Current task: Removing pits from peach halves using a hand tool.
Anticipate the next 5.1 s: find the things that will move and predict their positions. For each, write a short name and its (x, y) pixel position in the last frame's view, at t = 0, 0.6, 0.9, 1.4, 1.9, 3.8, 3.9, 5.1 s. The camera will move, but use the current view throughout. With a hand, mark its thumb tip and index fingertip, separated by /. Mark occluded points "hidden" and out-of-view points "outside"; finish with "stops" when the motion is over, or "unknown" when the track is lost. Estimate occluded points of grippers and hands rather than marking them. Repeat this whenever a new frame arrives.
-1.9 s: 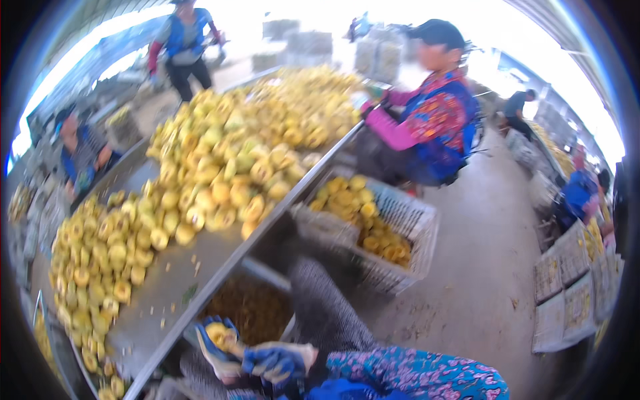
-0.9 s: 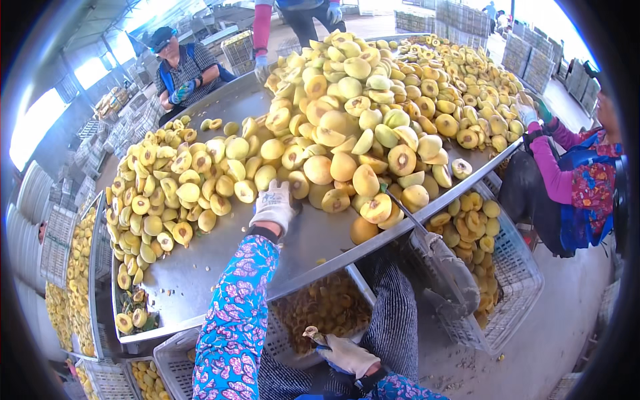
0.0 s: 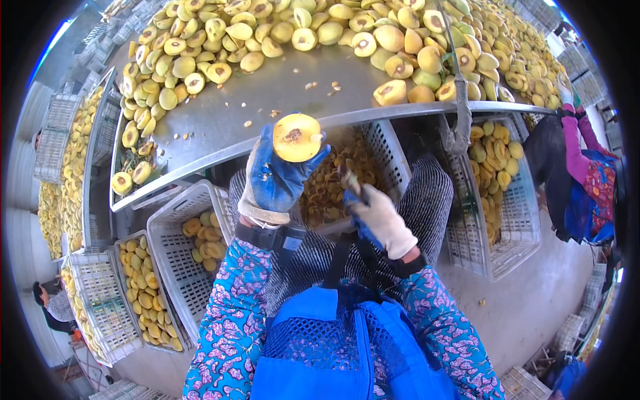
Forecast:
metal pitting tool: (350, 182) (341, 184) (327, 194) (320, 207) (316, 219) (356, 198) (356, 196) (338, 193)
yellow peach half: (297, 137) (312, 173) (306, 178) (307, 183) (316, 194) hidden hidden hidden
yellow peach half: (390, 93) (390, 93) (390, 93) (390, 93) (390, 93) (402, 91) (402, 91) (314, 177)
left hand: (261, 126)/(292, 116) (282, 155)/(313, 147) (270, 154)/(308, 149) (273, 156)/(303, 158) (312, 160)/(321, 175) (403, 97)/(393, 74) (402, 100)/(392, 78) (289, 156)/(318, 151)
right hand: (350, 199)/(354, 195) (329, 191)/(328, 198) (331, 217)/(345, 200) (323, 221)/(336, 213) (310, 233)/(310, 236) (357, 205)/(364, 204) (357, 203)/(365, 203) (334, 212)/(347, 207)

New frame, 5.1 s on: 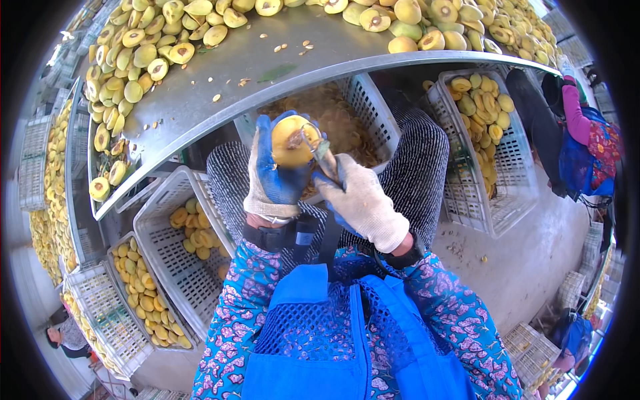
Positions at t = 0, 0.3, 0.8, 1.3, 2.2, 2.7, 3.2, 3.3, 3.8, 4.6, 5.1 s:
metal pitting tool: (323, 155) (316, 163) (311, 180) (308, 181) (304, 177) (342, 167) outside outside outside (150, 26) (216, 13)
yellow peach half: (295, 141) (297, 146) (301, 156) (307, 156) (305, 146) (183, 202) hidden hidden hidden hidden hidden
heap of peach halves: (150, 42) (150, 42) (150, 42) (150, 42) (150, 42) (150, 42) (150, 42) (150, 42) (156, 34) (184, 52) (216, 65)
left hand: (264, 121)/(296, 113) (293, 128)/(302, 117) (281, 129)/(297, 128) (305, 128)/(307, 135) (310, 132)/(306, 125) (167, 183)/(170, 175) (111, 63)/(102, 69) (101, 55)/(94, 62) (115, 40)/(107, 42) (158, 31)/(163, 26) (206, 30)/(204, 20)
right hand: (322, 176)/(335, 169) (313, 187)/(327, 178) (312, 198)/(321, 189) (304, 195)/(311, 203) (325, 186)/(315, 205) (340, 178)/(352, 170) outside outside (139, 0)/outside (164, 12)/(163, 12) (224, 13)/(218, 10)

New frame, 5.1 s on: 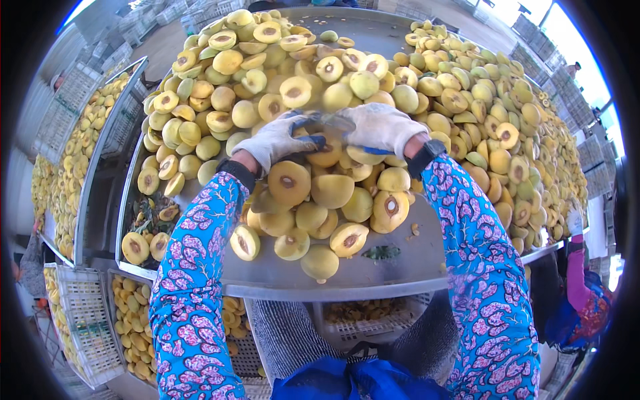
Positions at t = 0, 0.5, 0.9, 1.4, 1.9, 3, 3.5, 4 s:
metal pitting tool: (338, 124) (401, 178) (368, 301) (393, 310) (373, 341) (379, 334) (371, 325) (381, 322)
yellow peach half: hidden (294, 145) (352, 299) (370, 328) (373, 335) (334, 323) hidden hidden
yellow peach half: (245, 242) (245, 242) (245, 242) (245, 242) (245, 242) (245, 242) (245, 242) (252, 263)
heap of peach halves: (315, 190) (338, 214) stops
left hand: (321, 142)/(318, 118) (321, 156)/(308, 134) (355, 292)/(353, 269) (359, 304)/(388, 302) (362, 317)/(380, 306) (325, 305)/(336, 293) (237, 243)/(213, 220) (240, 258)/(253, 242)
right hand: (349, 133)/(339, 117) (404, 194)/(399, 171) (361, 318)/(369, 299) (384, 330)/(383, 320) (371, 354)/(384, 338) (380, 348)/(369, 350) (370, 338)/(377, 324) (382, 333)/(372, 328)

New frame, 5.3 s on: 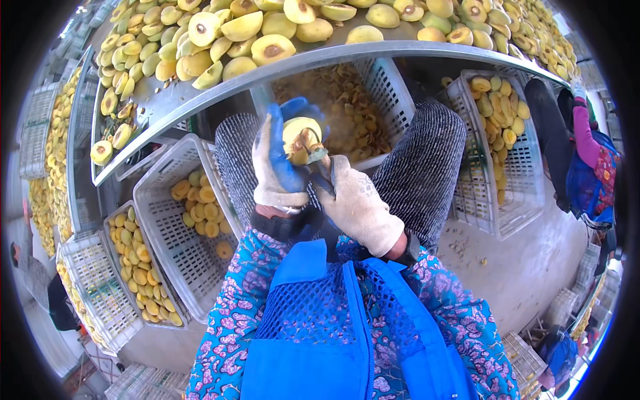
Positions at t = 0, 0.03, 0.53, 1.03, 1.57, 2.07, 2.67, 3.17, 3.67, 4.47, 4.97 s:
metal pitting tool: (319, 159) (320, 161) (315, 176) (318, 157) (343, 151) (349, 117) (317, 119) (307, 163) (331, 141) (335, 131) (344, 113)
yellow peach half: (302, 139) (304, 140) (311, 151) (298, 135) hidden hidden hidden hidden hidden hidden hidden
yellow peach half: (208, 77) (208, 77) (208, 77) (208, 77) (208, 77) (207, 72) (284, 143) (294, 138) (294, 140) (325, 158) (306, 138)
left hand: (273, 108)/(300, 104) (275, 109)/(301, 107) (284, 117)/(308, 121) (274, 101)/(295, 106) (171, 133)/(161, 125) (225, 79)/(199, 57) (255, 118)/(289, 108) (264, 112)/(289, 108) (302, 130)/(293, 111) (323, 141)/(319, 129) (288, 124)/(299, 116)
right hand: (318, 179)/(331, 166) (317, 182)/(331, 170) (314, 195)/(327, 186) (335, 170)/(316, 192) (347, 160)/(356, 153) (344, 130)/(340, 133) (310, 146)/(319, 134) (314, 181)/(326, 171) (317, 160)/(324, 161) (336, 149)/(344, 146) (341, 139)/(351, 135)

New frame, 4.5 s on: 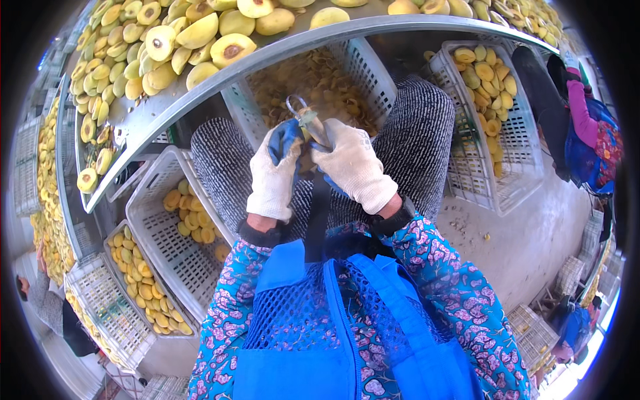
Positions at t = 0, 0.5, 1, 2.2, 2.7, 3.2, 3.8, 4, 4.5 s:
metal pitting tool: (310, 122) (315, 103) (294, 145) (293, 178) (297, 172) (274, 163) (327, 114) (322, 119) (324, 125)
yellow peach half: (303, 152) (280, 135) (269, 133) (285, 156) (293, 151) (278, 138) (173, 233) hidden hidden
yellow peach half: (202, 76) (202, 76) (202, 76) (202, 76) (202, 76) (202, 76) (202, 76) (202, 76) (186, 79)
left hand: (298, 135)/(293, 122) (258, 123)/(271, 112) (286, 128)/(266, 106) (266, 125)/(276, 127) (276, 121)/(279, 125) (248, 109)/(267, 114) (152, 207)/(151, 204) (154, 135)/(147, 133) (200, 78)/(173, 79)
right hand: (313, 141)/(321, 137) (316, 131)/(326, 125) (297, 164)/(308, 143) (296, 191)/(303, 181) (298, 188)/(304, 179) (290, 176)/(277, 192) (324, 129)/(334, 126) (320, 137)/(331, 132) (319, 142)/(327, 136)

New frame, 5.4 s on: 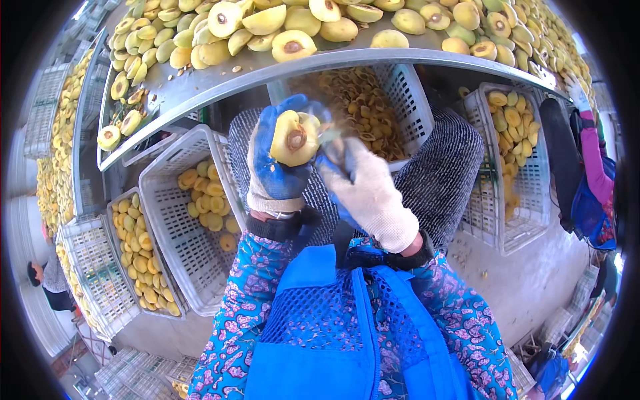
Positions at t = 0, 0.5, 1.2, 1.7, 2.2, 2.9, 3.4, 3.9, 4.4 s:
metal pitting tool: (330, 140) (336, 118) (333, 151) (321, 165) (321, 173) (322, 175) (323, 184) (333, 163) (358, 137)
yellow peach half: (295, 138) (326, 134) (316, 135) (316, 141) (316, 151) (320, 154) (330, 167) (315, 138) hidden
left hand: (311, 125)/(304, 102) (307, 117)/(318, 114) (279, 106)/(312, 100) (289, 115)/(303, 114) (298, 123)/(306, 126) (313, 128)/(316, 129) (327, 139)/(334, 146) (293, 110)/(309, 113) (179, 139)/(170, 132)
right hand: (323, 161)/(339, 148) (331, 143)/(341, 131) (332, 171)/(346, 158) (324, 183)/(336, 176) (321, 189)/(329, 184) (316, 190)/(325, 195) (335, 191)/(329, 207) (329, 179)/(324, 181) (355, 153)/(364, 154)

